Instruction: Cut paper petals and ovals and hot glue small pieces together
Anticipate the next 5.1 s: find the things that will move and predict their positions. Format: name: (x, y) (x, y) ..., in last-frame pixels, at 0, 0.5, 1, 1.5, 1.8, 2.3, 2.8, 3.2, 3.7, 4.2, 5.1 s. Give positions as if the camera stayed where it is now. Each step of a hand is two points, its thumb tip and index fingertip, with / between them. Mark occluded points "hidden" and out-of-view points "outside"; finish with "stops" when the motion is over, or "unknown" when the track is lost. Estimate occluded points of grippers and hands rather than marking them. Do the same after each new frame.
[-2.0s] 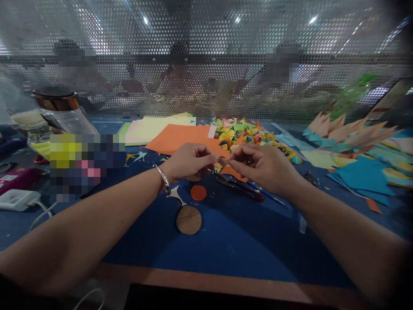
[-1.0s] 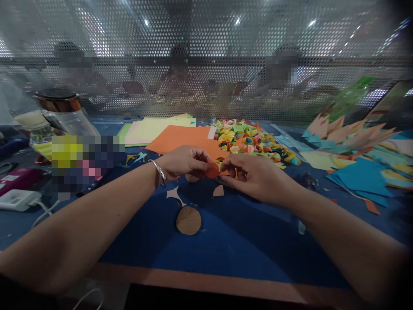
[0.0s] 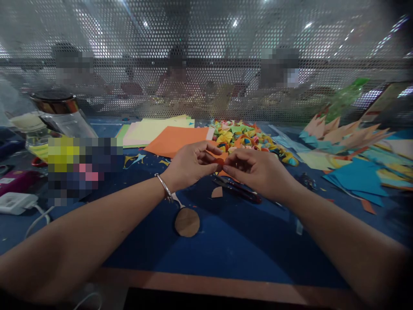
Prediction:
left hand: (222, 170)/(220, 157) (222, 166)/(218, 157) (220, 167)/(218, 156) (220, 175)/(221, 153) (219, 174)/(217, 153) (219, 175)/(219, 162) (213, 172)/(212, 162) (221, 176)/(224, 161) (218, 166)/(217, 163) (218, 159)/(215, 161) (223, 168)/(225, 166)
right hand: (224, 167)/(227, 171) (223, 166)/(227, 169) (223, 167)/(227, 171) (224, 174)/(228, 175) (226, 175)/(230, 176) (228, 174)/(230, 176) (230, 172)/(233, 174) (228, 180)/(235, 180) (232, 168)/(234, 171) (224, 171)/(221, 171) (226, 161)/(228, 165)

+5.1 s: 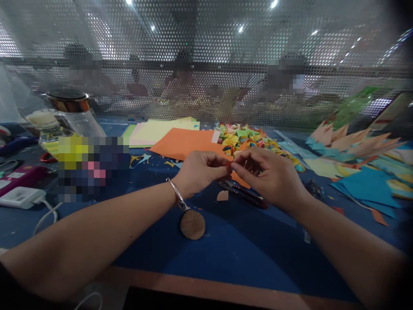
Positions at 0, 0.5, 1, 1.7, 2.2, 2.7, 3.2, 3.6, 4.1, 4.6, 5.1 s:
small peach paper petal: (223, 195) (223, 195) (223, 195) (223, 195) (223, 195) (224, 195) (222, 172) (228, 167) (228, 163) stops
left hand: (231, 171)/(233, 169) (229, 170)/(231, 168) (231, 168)/(230, 167) (235, 172)/(228, 178) (239, 176)/(231, 180) (231, 201)/(223, 192) (222, 177)/(223, 178) (231, 169)/(223, 163) (234, 169)/(221, 160) (231, 170)/(221, 155) (226, 172)/(219, 160)
right hand: (234, 164)/(236, 168) (232, 165)/(231, 164) (234, 165)/(234, 169) (232, 166)/(234, 172) (232, 170)/(234, 173) (234, 168)/(240, 173) (234, 172)/(237, 177) (235, 170)/(238, 175) (235, 168)/(230, 172) (231, 168)/(229, 167) (230, 170)/(228, 173)

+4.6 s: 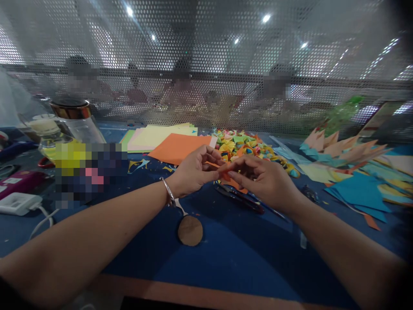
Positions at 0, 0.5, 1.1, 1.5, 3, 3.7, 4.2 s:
orange paper circle: (223, 169) (223, 171) (222, 175) (223, 175) (225, 172) (230, 171) (216, 161)
small peach paper petal: (224, 167) (223, 169) (223, 171) (223, 172) hidden hidden (218, 155)
left hand: (228, 176)/(217, 161) (223, 177)/(216, 166) (224, 176)/(214, 169) (222, 175)/(212, 167) (227, 173)/(214, 162) (227, 173)/(232, 172) (218, 159)/(218, 156)
right hand: (228, 174)/(226, 173) (226, 176)/(225, 179) (225, 177)/(228, 178) (226, 176)/(227, 178) (226, 170)/(232, 175) (233, 165)/(235, 176) (249, 186)/(255, 191)

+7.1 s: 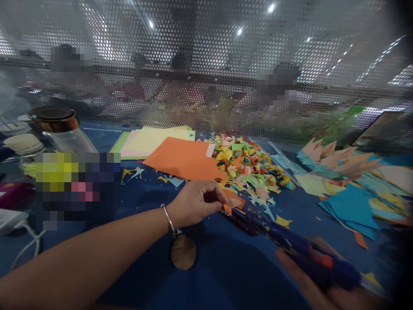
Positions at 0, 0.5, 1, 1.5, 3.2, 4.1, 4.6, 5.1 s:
orange paper circle: (228, 208) (231, 212) (231, 213) (230, 214) (220, 192) (219, 195) (224, 196) (222, 199)
small peach paper petal: (234, 202) (237, 207) (237, 207) (237, 208) (223, 186) (221, 191) (225, 194) (223, 196)
dark blue hot glue gun: hidden hidden hidden (292, 253) hidden (315, 231) stops
left hand: (224, 207)/(225, 206) (226, 209)/(228, 211) (226, 211)/(228, 210) (224, 212)/(228, 211) (222, 193)/(218, 186) (229, 201)/(219, 194) (229, 205)/(222, 198) (225, 198)/(217, 200)

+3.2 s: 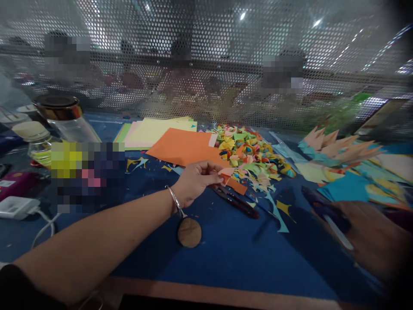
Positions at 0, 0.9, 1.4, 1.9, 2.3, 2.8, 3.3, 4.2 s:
orange paper circle: (224, 177) (223, 181) (228, 182) (225, 184) (229, 185) (228, 185) (229, 182) (228, 181)
small peach paper petal: (226, 172) (225, 177) (228, 179) (226, 182) (228, 182) (227, 182) (229, 180) (229, 178)
left hand: (225, 178)/(222, 173) (232, 186)/(223, 179) (233, 189)/(226, 183) (228, 184)/(221, 186) (231, 186)/(225, 186) (234, 190)/(224, 188) (226, 174)/(228, 178) (232, 177)/(232, 176)

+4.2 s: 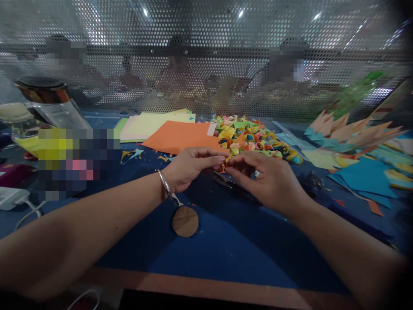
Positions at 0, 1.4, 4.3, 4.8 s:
orange paper circle: (225, 164) (225, 165) (219, 169) (223, 177)
small peach paper petal: (226, 161) (226, 163) (224, 167) (228, 175)
left hand: (229, 158)/(229, 158) (225, 172)/(232, 162) (223, 169)/(215, 160) (222, 176)/(220, 168)

